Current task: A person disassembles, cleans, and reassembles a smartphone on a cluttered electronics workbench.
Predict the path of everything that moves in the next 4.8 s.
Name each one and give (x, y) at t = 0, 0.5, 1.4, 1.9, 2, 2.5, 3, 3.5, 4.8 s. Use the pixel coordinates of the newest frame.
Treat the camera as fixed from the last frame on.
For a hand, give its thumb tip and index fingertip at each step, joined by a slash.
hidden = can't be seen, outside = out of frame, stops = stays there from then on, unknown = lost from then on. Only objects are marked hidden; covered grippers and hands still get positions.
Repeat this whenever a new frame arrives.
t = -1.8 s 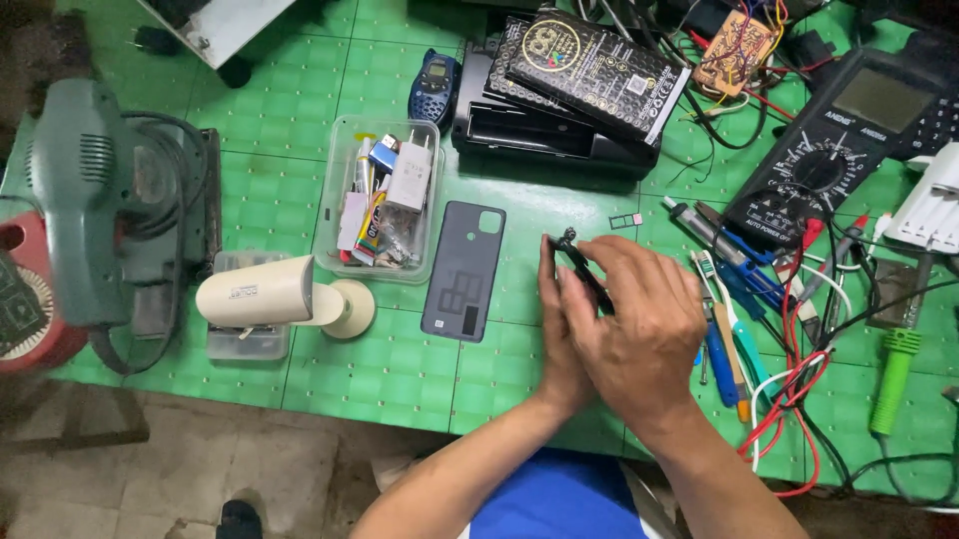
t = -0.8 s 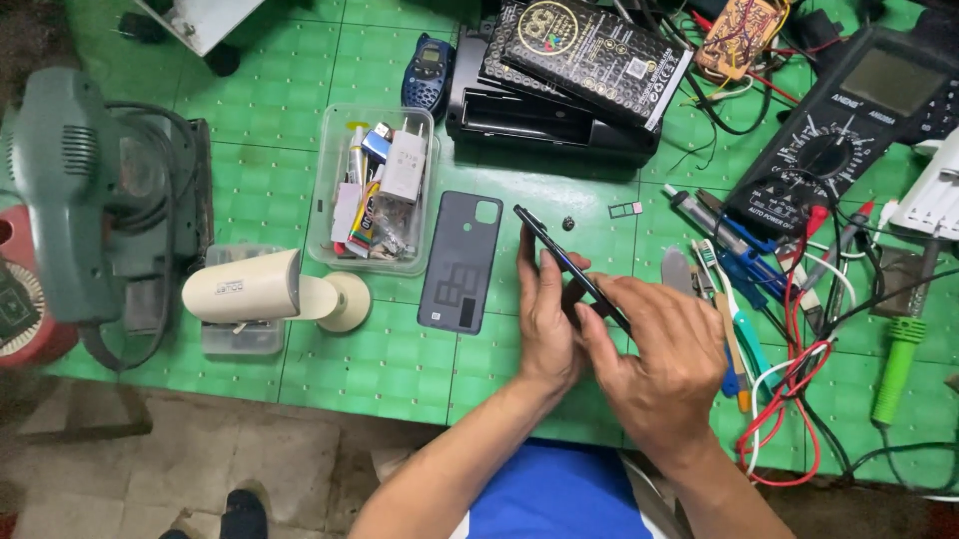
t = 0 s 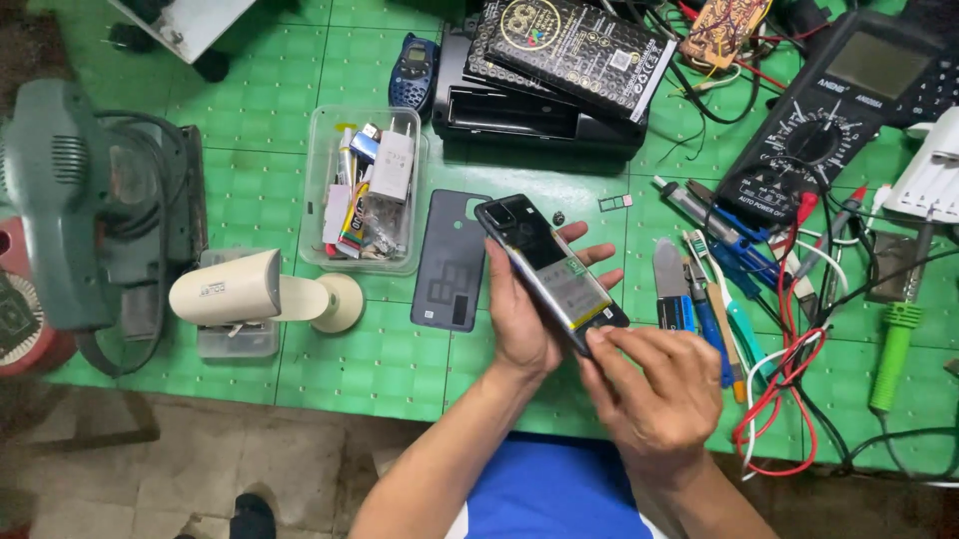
black smartphone without back cover: (551, 274) (565, 290) (573, 300) (572, 315) (571, 313) (563, 305) (568, 318) (584, 304) (588, 353)
small black square camera lens cover: (501, 217) (537, 225) (551, 240) (566, 246) (566, 245) (558, 246) (550, 247) (567, 284) (585, 290)
left hand: (486, 245)/(578, 228) (494, 250)/(608, 234) (584, 285)/(578, 254) (579, 293)/(593, 251) (576, 291)/(595, 252) (562, 277)/(593, 253) (575, 301)/(575, 265) (618, 328)/(559, 244) (585, 333)/(585, 291)
right hand: (583, 349)/(591, 337) (620, 348)/(607, 344) (601, 373)/(604, 357) (604, 328)/(593, 317) (599, 322)/(592, 310) (593, 322)/(581, 304) (592, 329)/(592, 332) (637, 287)/(626, 269) (586, 293)/(590, 268)

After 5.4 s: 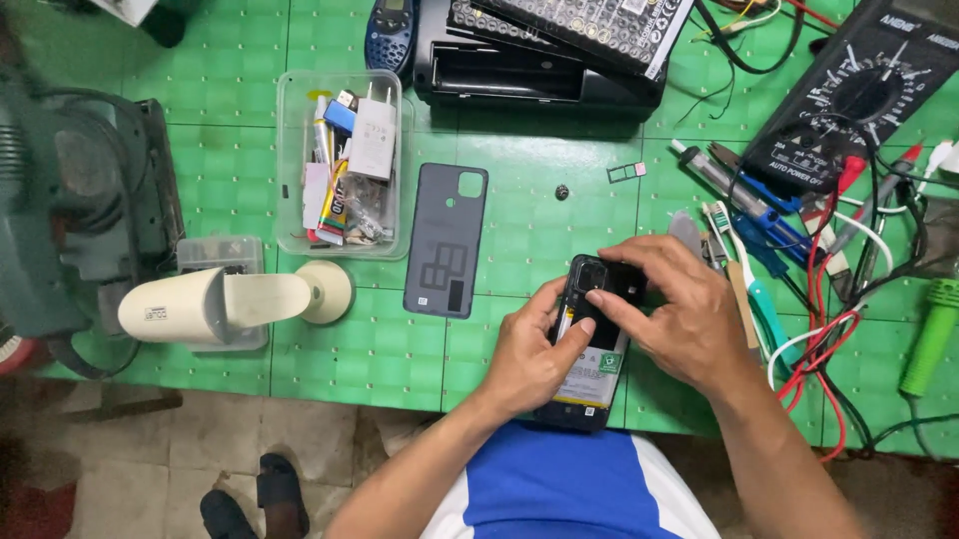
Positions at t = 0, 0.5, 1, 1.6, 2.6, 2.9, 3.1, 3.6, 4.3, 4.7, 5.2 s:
black smartphone without back cover: (590, 344) (585, 348) (584, 346) (586, 346) (583, 342) (581, 339) (577, 335) (589, 334) (586, 332) (587, 335) (547, 319)
small black square camera lens cover: (590, 275) (586, 279) (583, 273) (590, 270) (655, 263) (656, 273) (641, 294) (628, 312) (619, 314) (617, 314) (647, 325)
left hand: (589, 319)/(592, 274) (586, 322)/(588, 274) (584, 323)/(585, 274) (584, 320)/(583, 271) (579, 320)/(580, 270) (572, 314)/(553, 249) (567, 308)/(540, 243) (599, 308)/(602, 301) (597, 310)/(597, 306) (592, 310)/(599, 311) (542, 303)/(552, 268)
right hand: (595, 293)/(600, 255) (596, 294)/(595, 263) (597, 284)/(596, 267) (606, 265)/(605, 257) (668, 267)/(682, 263) (671, 275)/(682, 271) (660, 301)/(672, 294) (643, 302)/(651, 301) (643, 305)/(630, 308) (641, 304)/(624, 309) (672, 321)/(658, 324)

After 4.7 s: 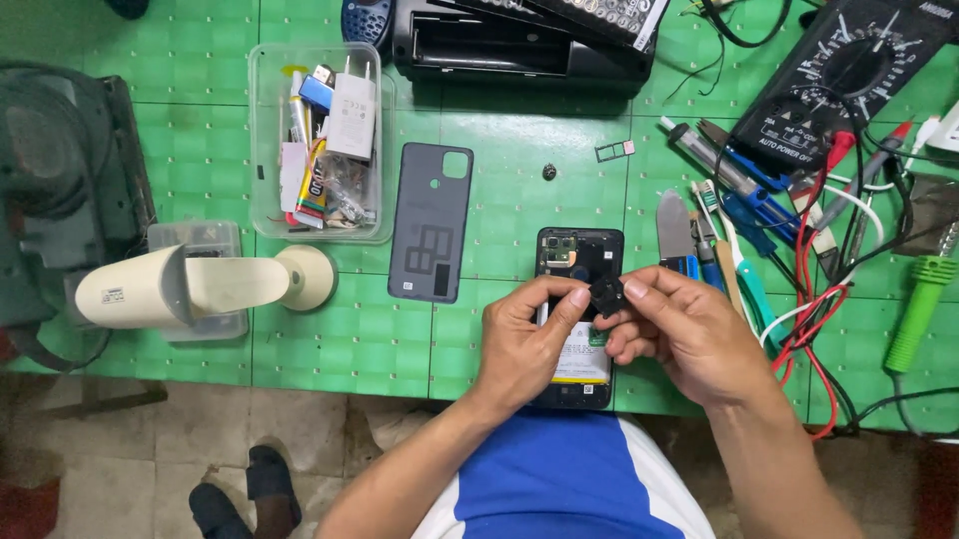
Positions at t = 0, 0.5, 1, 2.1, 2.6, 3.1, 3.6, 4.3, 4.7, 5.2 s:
black smartphone without back cover: (577, 317) (536, 302) (527, 296) stops
small black square camera lens cover: (607, 296) (637, 307) (628, 323) (624, 354) (619, 372) (588, 347) (583, 343) (592, 340) (600, 338) (615, 323)
white cotton swab: hidden hidden hidden hidden hidden hidden hidden (794, 287) (758, 297) (724, 302)
left hand: (582, 291)/(589, 293) (531, 286)/(541, 250) (573, 308)/(509, 216) (577, 334)/(576, 291) (625, 393)/(628, 355) (591, 371)/(589, 328) (586, 365)/(582, 322) (594, 363)/(592, 317) (603, 364)/(600, 318) (623, 350)/(619, 296)
right hand: (631, 285)/(614, 291) (662, 302)/(648, 306) (655, 321)/(640, 325) (644, 346)/(633, 358) (634, 359)/(626, 379) (769, 306)/(771, 302) (750, 301)/(760, 299) (805, 279)/(786, 287) (765, 289)/(763, 293) (716, 310)/(721, 288)

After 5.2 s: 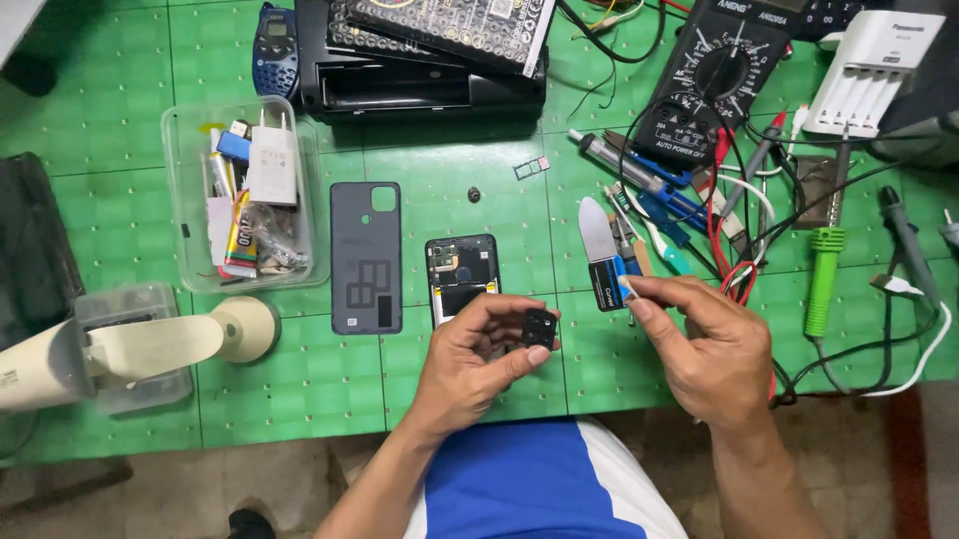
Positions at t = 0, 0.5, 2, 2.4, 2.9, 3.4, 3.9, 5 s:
small black square camera lens cover: (539, 328) (534, 331) (537, 337) (536, 337) (533, 336) (532, 336) (511, 326) (511, 334)
white cotton swab: (635, 293) (569, 335) (544, 330) (542, 330) (539, 329) (544, 328) (545, 324) (531, 344)
left hand: (550, 352)/(541, 302) (536, 355)/(537, 311) (544, 359)/(538, 316) (541, 358)/(538, 316) (541, 359)/(538, 317) (539, 356)/(535, 317) (517, 349)/(511, 306) (520, 356)/(511, 315)
right hand: (630, 302)/(631, 281) (580, 339)/(574, 327) (552, 333)/(554, 324) (551, 332)/(550, 326) (545, 329)/(551, 326) (547, 333)/(553, 323) (553, 325)/(558, 321) (538, 345)/(540, 339)

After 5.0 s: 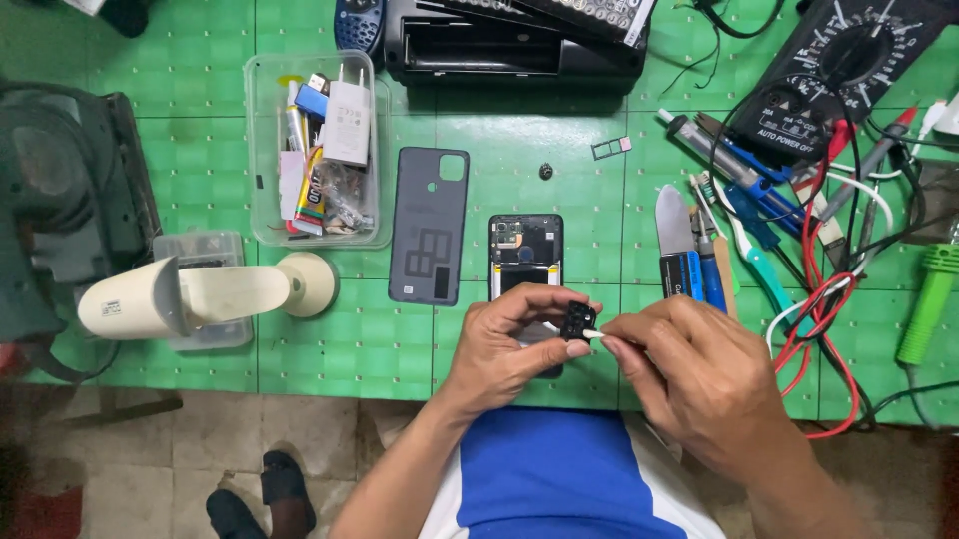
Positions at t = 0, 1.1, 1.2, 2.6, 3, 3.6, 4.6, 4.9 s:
small black square camera lens cover: (578, 322) (588, 325) (590, 329) (589, 330) (590, 334) (581, 328) (556, 340) (556, 342)
white cotton swab: (602, 335) (593, 335) (594, 339) (615, 326) (600, 326) (606, 325) (556, 352) (561, 354)
left hand: (586, 347)/(580, 303) (594, 352)/(593, 309) (597, 356)/(594, 311) (591, 356)/(591, 310) (596, 359)/(593, 312) (586, 353)/(582, 305) (567, 368)/(560, 319) (568, 369)/(559, 323)
right hand: (611, 338)/(613, 332) (605, 337)/(605, 329) (605, 344)/(605, 335) (623, 327)/(628, 325) (610, 326)/(613, 322) (615, 331)/(615, 322) (566, 356)/(567, 349) (570, 354)/(571, 347)

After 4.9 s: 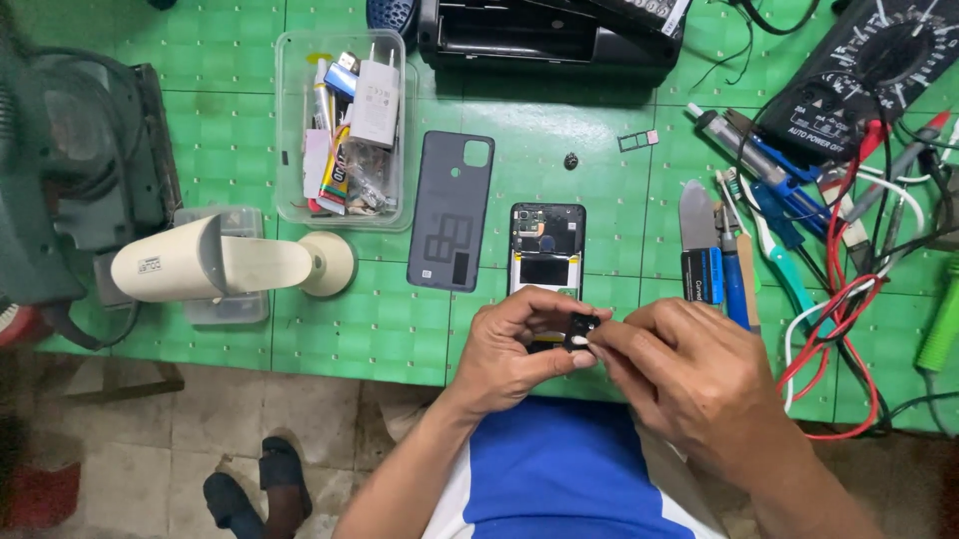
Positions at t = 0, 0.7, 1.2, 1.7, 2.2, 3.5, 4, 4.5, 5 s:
small black square camera lens cover: (581, 332) (572, 309) (570, 312) (568, 311) (572, 315) (576, 320) (573, 316) (565, 305) (579, 314)
white cotton swab: (587, 343) (633, 315) (596, 319) (595, 314) (590, 312) (585, 323) (595, 316) (639, 305) hidden
left hand: (592, 360)/(585, 313) (586, 323)/(576, 279) (581, 319)/(569, 282) (580, 318)/(567, 282) (585, 322)/(573, 286) (584, 329)/(581, 296) (588, 323)/(573, 289) (580, 317)/(564, 273) (594, 328)/(578, 282)
right hand: (597, 343)/(598, 336) (632, 319)/(632, 314) (601, 323)/(600, 312) (600, 316)/(600, 309) (594, 314)/(595, 307) (590, 324)/(594, 318) (601, 316)/(604, 313) (635, 302)/(634, 306) (611, 311)/(599, 316)

